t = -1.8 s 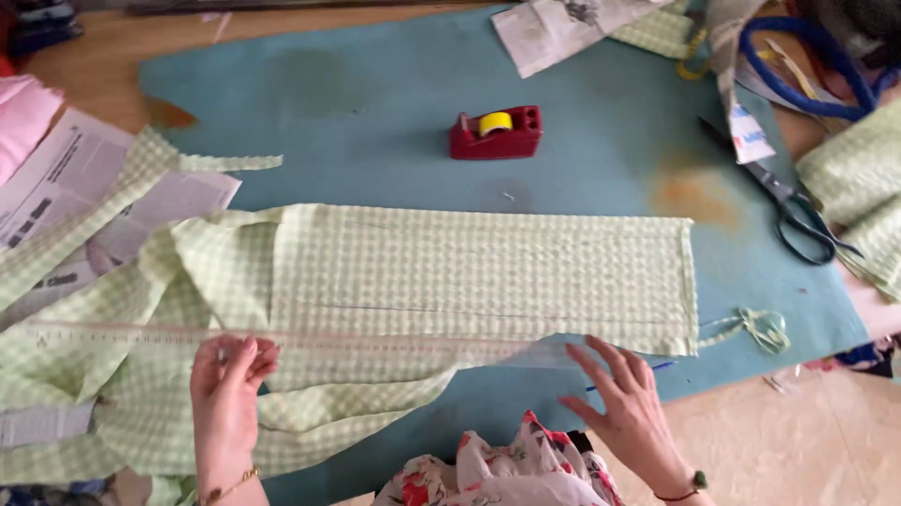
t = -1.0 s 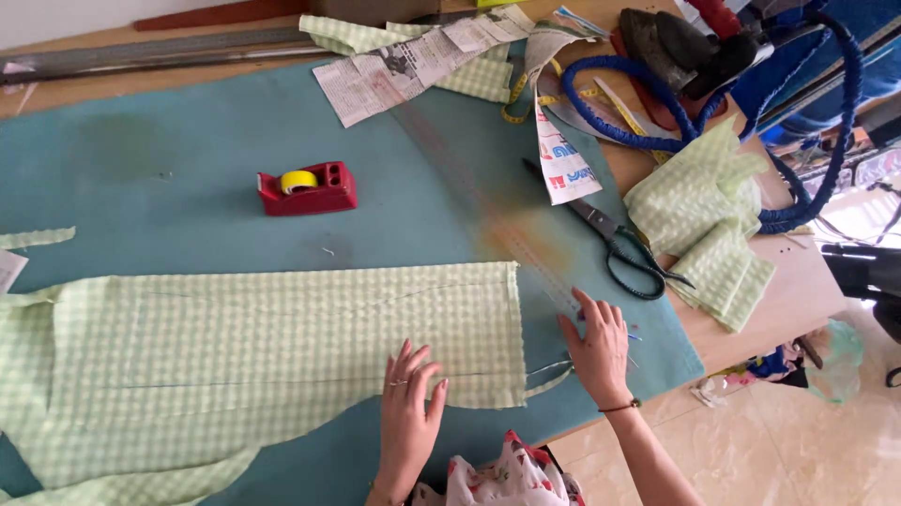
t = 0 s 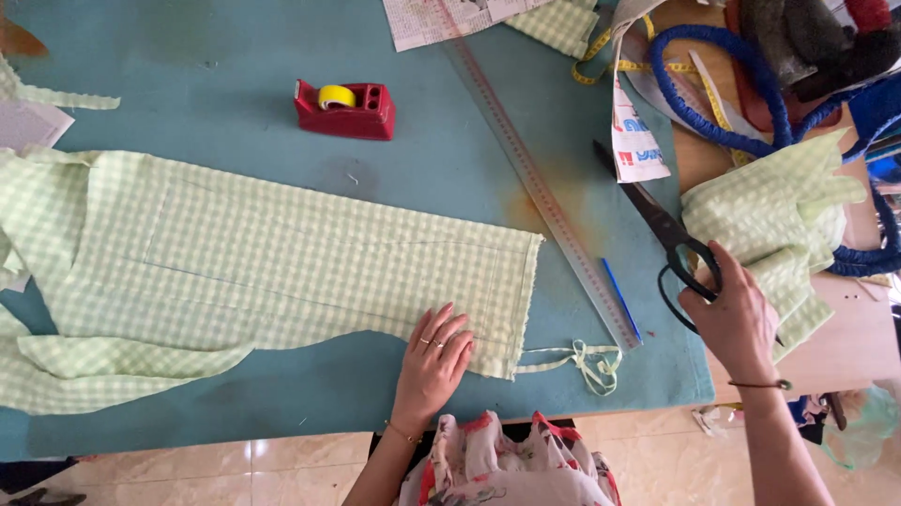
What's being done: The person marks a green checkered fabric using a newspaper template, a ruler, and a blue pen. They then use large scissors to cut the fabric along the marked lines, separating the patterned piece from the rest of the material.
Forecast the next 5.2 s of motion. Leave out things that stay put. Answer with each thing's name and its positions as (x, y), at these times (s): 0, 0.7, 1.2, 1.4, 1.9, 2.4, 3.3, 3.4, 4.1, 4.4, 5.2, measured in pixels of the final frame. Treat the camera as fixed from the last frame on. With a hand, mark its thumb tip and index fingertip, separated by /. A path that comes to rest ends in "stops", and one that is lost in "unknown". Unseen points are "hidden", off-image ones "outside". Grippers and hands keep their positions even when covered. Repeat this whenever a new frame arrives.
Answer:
large black scissors: (670, 236) (632, 336) (649, 284) (625, 269) (609, 254) (608, 251) (585, 239) (584, 240) (559, 228) (550, 225) (509, 222)
left hand: (470, 345)/(468, 337) (529, 347)/(525, 333) (553, 342)/(527, 292) (556, 341)/(528, 290) (558, 339)/(528, 289) (558, 339)/(529, 287) (558, 342)/(529, 291) (557, 341)/(529, 291) (560, 342)/(534, 295) stops
right hand: (685, 295)/(715, 243) (689, 379)/(653, 338) (688, 302)/(648, 289) (661, 285)/(624, 267) (643, 277)/(608, 251) (637, 268)/(607, 244) (611, 257)/(580, 232) (611, 259)/(588, 239) (584, 244)/(557, 224) (576, 241)/(546, 218) (535, 238)/(510, 214)

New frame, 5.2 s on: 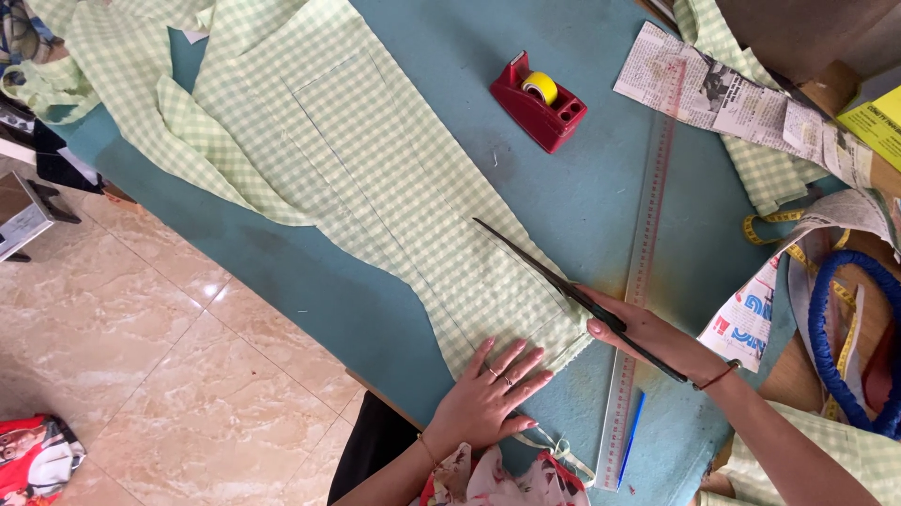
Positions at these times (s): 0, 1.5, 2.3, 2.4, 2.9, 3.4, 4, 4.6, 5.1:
large black scissors: (574, 295) (531, 263) (493, 236) (488, 231) (467, 219) (451, 219) (442, 189) (438, 160) (434, 141)
left hand: (539, 429)/(551, 370) (531, 412)/(544, 352) (527, 431)/(546, 374) (530, 434)/(546, 377) (419, 261)/(433, 222) (393, 237)/(392, 170) (395, 232)/(393, 165) (396, 226)/(395, 161) (398, 225)/(395, 159)
right hand: (589, 327)/(580, 289) (523, 279)/(532, 259) (487, 258)/(498, 234) (482, 252)/(491, 223) (462, 242)/(468, 214) (444, 236)/(461, 217) (430, 205)/(451, 190) (426, 170)/(450, 164) (424, 149)/(449, 146)

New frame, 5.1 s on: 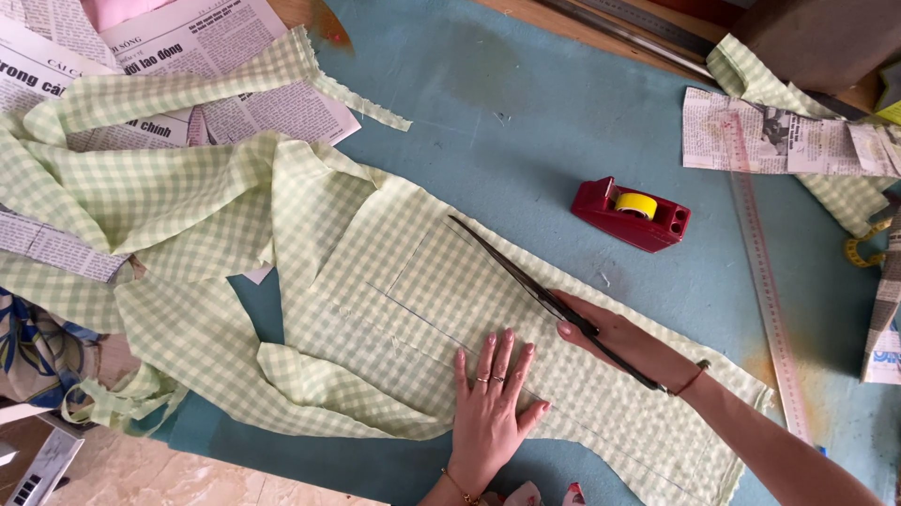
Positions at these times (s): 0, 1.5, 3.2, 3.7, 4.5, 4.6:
large black scissors: (549, 301) outside hidden outside outside outside
left hand: (551, 404)/(527, 342) (581, 408)/(575, 356) outside outside outside outside
right hand: (558, 325)/(555, 292) outside unknown

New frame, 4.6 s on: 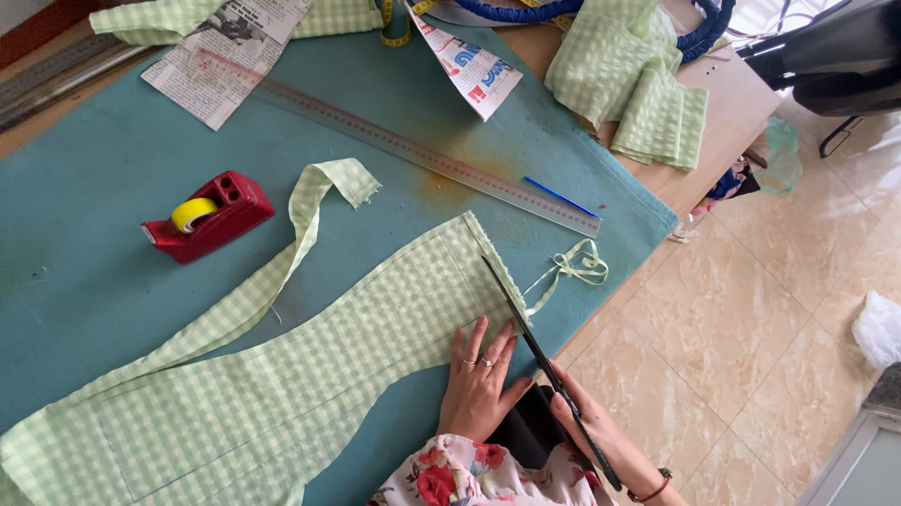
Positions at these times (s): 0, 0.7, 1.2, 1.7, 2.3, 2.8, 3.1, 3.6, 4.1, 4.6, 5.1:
large black scissors: (543, 365) (532, 338) (527, 326) (522, 323) (589, 309) (616, 269) (591, 260) (586, 263) (564, 273) (539, 291) (520, 297)
left hand: (529, 379)/(512, 334) (529, 380)/(512, 336) (528, 381)/(512, 337) (528, 382)/(512, 336) (539, 373)/(522, 342) (539, 349)/(521, 332) (540, 342)/(527, 326) (536, 344)/(526, 327) (534, 346)/(525, 327) (535, 344)/(528, 332) (540, 344)/(530, 332)
right hand: (552, 399)/(549, 364) (536, 369)/(537, 338) (529, 354)/(531, 327) (525, 343)/(523, 323) (622, 322)/(593, 323) (663, 268)/(616, 265) (632, 255)/(582, 259) (617, 259)/(579, 262) (599, 271)/(561, 271) (570, 284)/(538, 283) (544, 295)/(514, 295)

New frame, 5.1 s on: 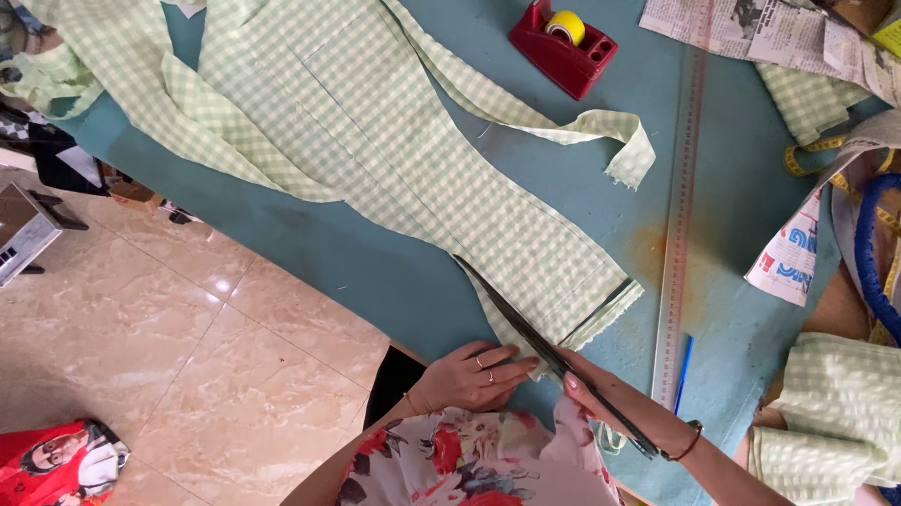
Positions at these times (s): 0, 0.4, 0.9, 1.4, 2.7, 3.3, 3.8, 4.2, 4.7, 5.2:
large black scissors: (552, 357) (546, 348) (526, 325) (502, 293) (452, 241) (425, 205) (401, 176) (387, 158) (387, 149) (374, 134)
left hand: (513, 387)/(523, 374) (512, 384)/(528, 372) (508, 385)/(526, 369) (503, 388)/(523, 368) (379, 275)/(378, 223) (368, 223)/(349, 167) (368, 220)/(351, 165) (375, 224)/(356, 172) stops
right hand: (565, 381)/(549, 352) (555, 368)/(541, 343) (531, 341)/(521, 319) (504, 310)/(500, 291) (454, 252)/(452, 247) (420, 212)/(429, 210) (399, 187)/(410, 184) (380, 166)/(394, 166) (378, 156)/(392, 156) (364, 139)/(383, 142)

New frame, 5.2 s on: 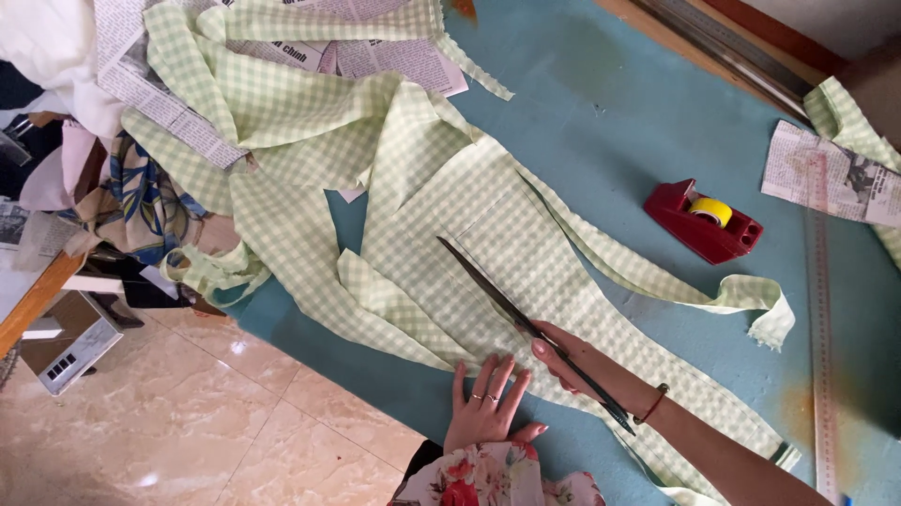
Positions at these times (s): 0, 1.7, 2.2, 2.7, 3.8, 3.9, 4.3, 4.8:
large black scissors: (531, 329) hidden outside (390, 466) (403, 327) (406, 324) (409, 327) (426, 311)
large green checkered fabric: (472, 260) (442, 199) (457, 234) (469, 231) (468, 238) (471, 236) (477, 233) (478, 229)
left hand: (544, 427)/(522, 370) (360, 271)/(359, 265) (410, 354)/(406, 297) (391, 309)/(400, 299) (351, 279)/(358, 265) stops

